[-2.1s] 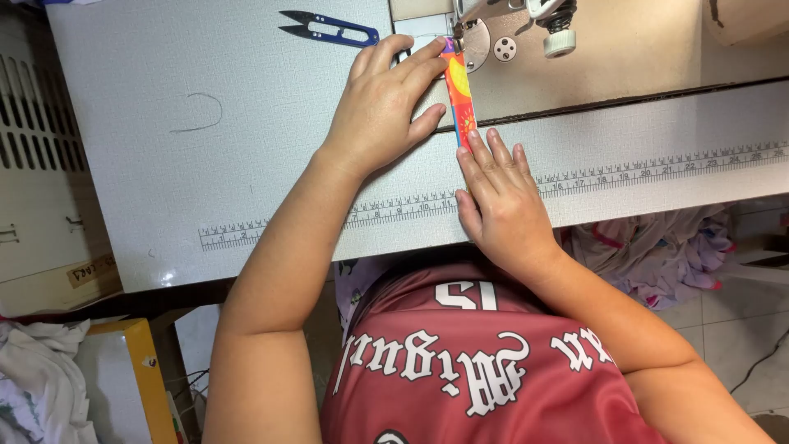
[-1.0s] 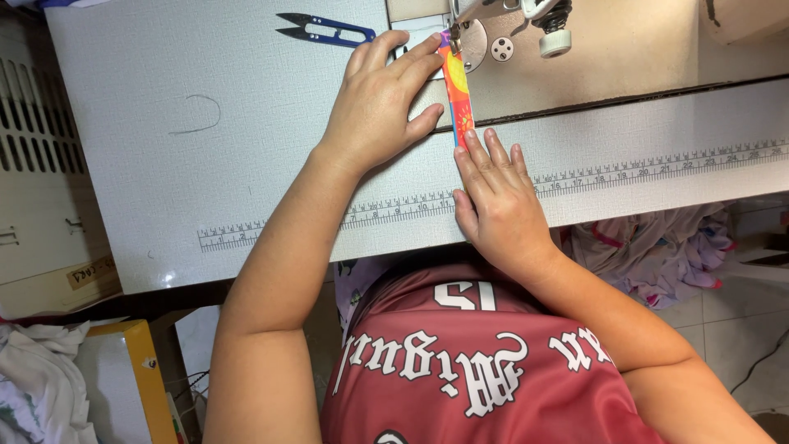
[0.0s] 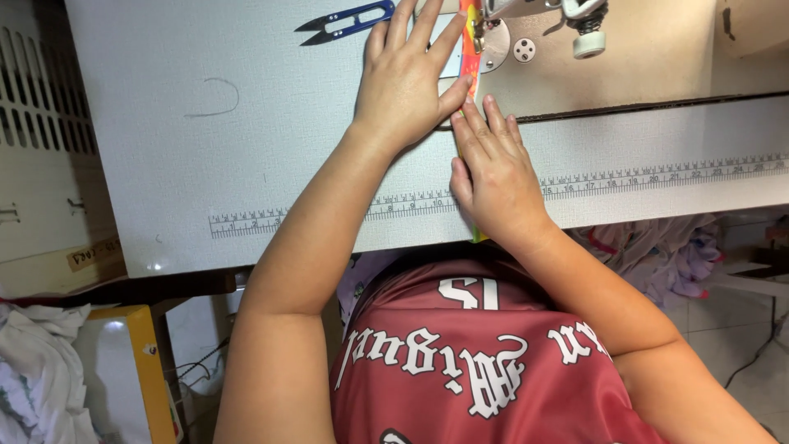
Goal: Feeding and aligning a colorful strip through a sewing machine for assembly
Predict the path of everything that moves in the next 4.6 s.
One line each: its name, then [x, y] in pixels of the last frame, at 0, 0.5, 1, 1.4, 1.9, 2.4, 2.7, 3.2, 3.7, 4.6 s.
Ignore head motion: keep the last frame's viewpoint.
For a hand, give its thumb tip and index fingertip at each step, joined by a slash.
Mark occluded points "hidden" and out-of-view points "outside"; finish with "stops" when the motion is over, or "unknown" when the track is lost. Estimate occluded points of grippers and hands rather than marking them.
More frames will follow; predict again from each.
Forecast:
colorful fabric strip: [471, 74] [461, 74] [457, 80] [463, 109] [473, 106] [480, 105] stops
left hand: [467, 79]/[462, 17] [466, 81]/[456, 11] [464, 83]/[458, 21] [463, 85]/[459, 26] [470, 94]/[463, 25] [472, 116]/[482, 93] [467, 99]/[477, 54] [473, 82]/[477, 19] stops
right hand: [458, 163]/[454, 116] [459, 160]/[446, 118] [457, 158]/[441, 118] [457, 180]/[462, 136] [475, 178]/[476, 145] [469, 183]/[482, 149] stops

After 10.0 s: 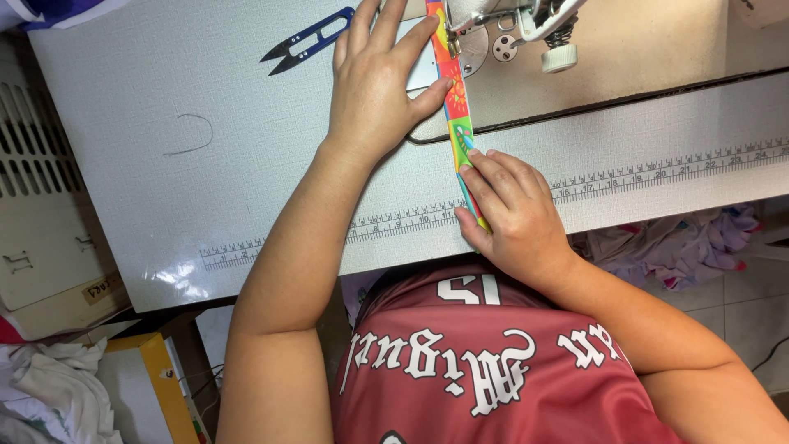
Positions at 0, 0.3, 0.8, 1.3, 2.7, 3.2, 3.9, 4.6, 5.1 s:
colorful fabric strip: [457, 113] [457, 116] [456, 115] [456, 114] [449, 113] [438, 123] [441, 121] [435, 102] [447, 113]
left hand: [449, 86]/[436, 23] [426, 60]/[436, 20] [400, 56]/[437, 15] [400, 58]/[437, 16] unknown
right hand: [459, 206]/[464, 169] [458, 206]/[463, 170] [461, 206]/[462, 171] [462, 206]/[463, 171] [448, 194]/[449, 152] [442, 195]/[441, 152] [438, 195]/[434, 158] [438, 192]/[435, 155] [469, 178]/[472, 150]

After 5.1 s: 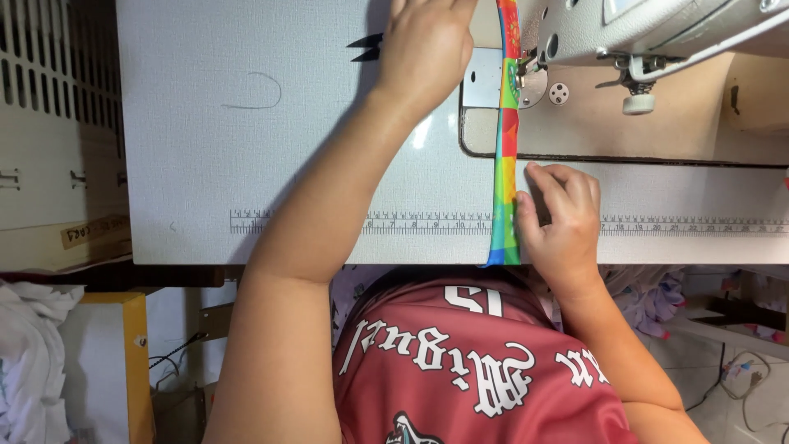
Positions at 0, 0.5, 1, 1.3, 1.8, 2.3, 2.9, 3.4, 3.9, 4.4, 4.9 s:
colorful fabric strip: [508, 133] [516, 162] [527, 181] [525, 182] [532, 185] [530, 187] [527, 181] [528, 169] [527, 161] [523, 155] [521, 151]
left hand: [454, 31]/outside [498, 236]/[497, 223] [513, 239]/[502, 204] [525, 221]/[499, 193] [517, 196]/[507, 176] [516, 200]/[498, 175] [520, 204]/[500, 181] [522, 204]/[500, 180] [515, 124]/[533, 69] [514, 108]/[520, 28] [502, 94]/[517, 29]
right hand: [524, 192]/[532, 167] [549, 224]/[551, 209] [527, 227]/[532, 232] [512, 238]/[516, 241] [527, 249]/[521, 243] [526, 252]/[516, 244] [545, 232]/[540, 222] [535, 183]/[526, 180] [536, 183]/[521, 187] [541, 192]/[523, 188] [541, 198]/[519, 188]

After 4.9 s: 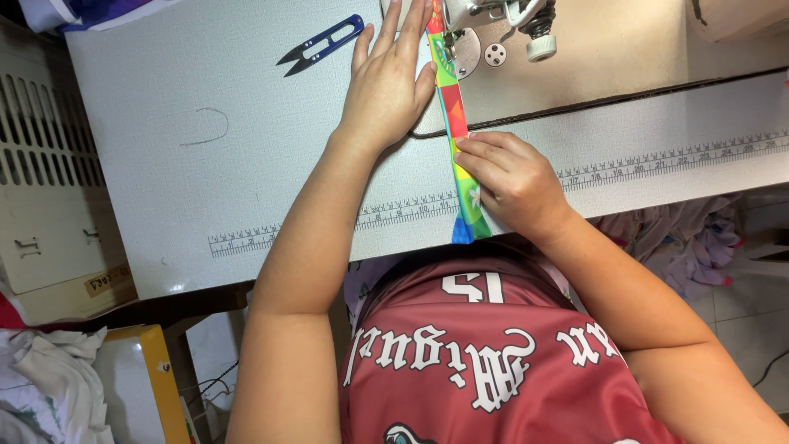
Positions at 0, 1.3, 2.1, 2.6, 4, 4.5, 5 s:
blue thread snips: [322, 46] [322, 46] [322, 46] [322, 46] [322, 46] [314, 46] [305, 46]
left hand: [431, 69]/[423, 1] [430, 66]/outside [438, 71]/outside [419, 70]/outside [407, 62]/outside unknown
right hand: [484, 164]/[457, 159] [481, 164]/[462, 163] [478, 162]/[462, 160] [479, 163]/[461, 161] [483, 160]/[462, 157] [460, 127]/[440, 124] [447, 118]/[428, 110]

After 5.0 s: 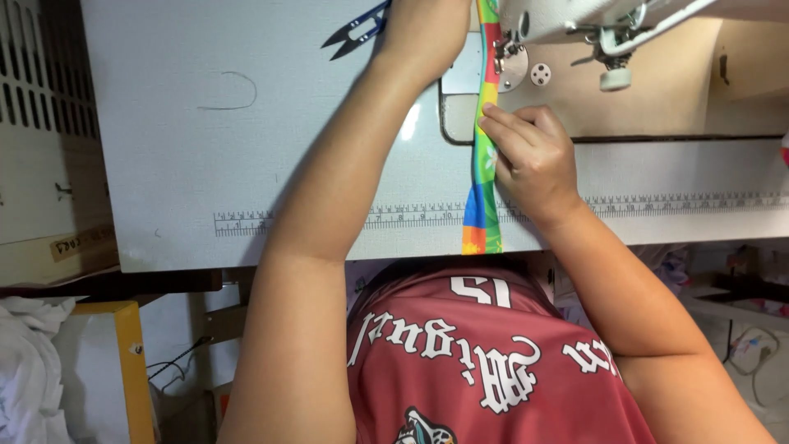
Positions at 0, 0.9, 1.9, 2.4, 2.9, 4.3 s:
colorful fabric strip: [485, 128] [484, 106] [493, 109] [500, 106] [509, 165] [487, 246]
left hand: [445, 19]/[464, 6] [460, 1]/outside [501, 84]/outside [504, 79]/outside [492, 118]/[491, 126] [491, 287]/[500, 278]
right hand: [497, 132]/[479, 121] [522, 132]/[489, 114] [759, 153]/[707, 139] unknown

